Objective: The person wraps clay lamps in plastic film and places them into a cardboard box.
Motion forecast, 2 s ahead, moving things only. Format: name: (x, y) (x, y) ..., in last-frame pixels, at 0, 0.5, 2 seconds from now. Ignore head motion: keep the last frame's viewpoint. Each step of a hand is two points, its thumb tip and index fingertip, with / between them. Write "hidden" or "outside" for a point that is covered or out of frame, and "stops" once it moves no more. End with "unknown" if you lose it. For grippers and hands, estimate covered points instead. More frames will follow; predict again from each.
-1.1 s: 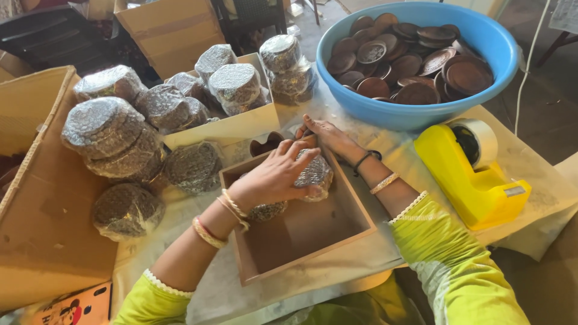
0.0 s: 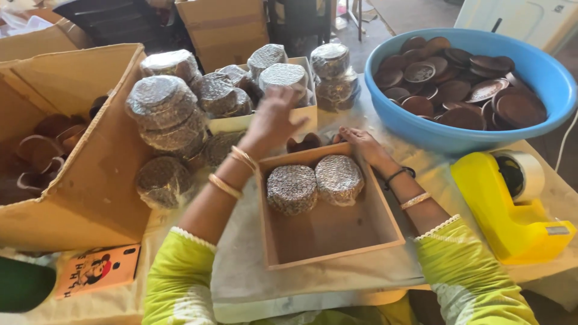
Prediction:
bubble-wrapped clay lamp bundle: (284, 82) (288, 81) (304, 223)
left hand: (310, 122)/(299, 87) (303, 94)/(281, 61) (303, 251)/(308, 206)

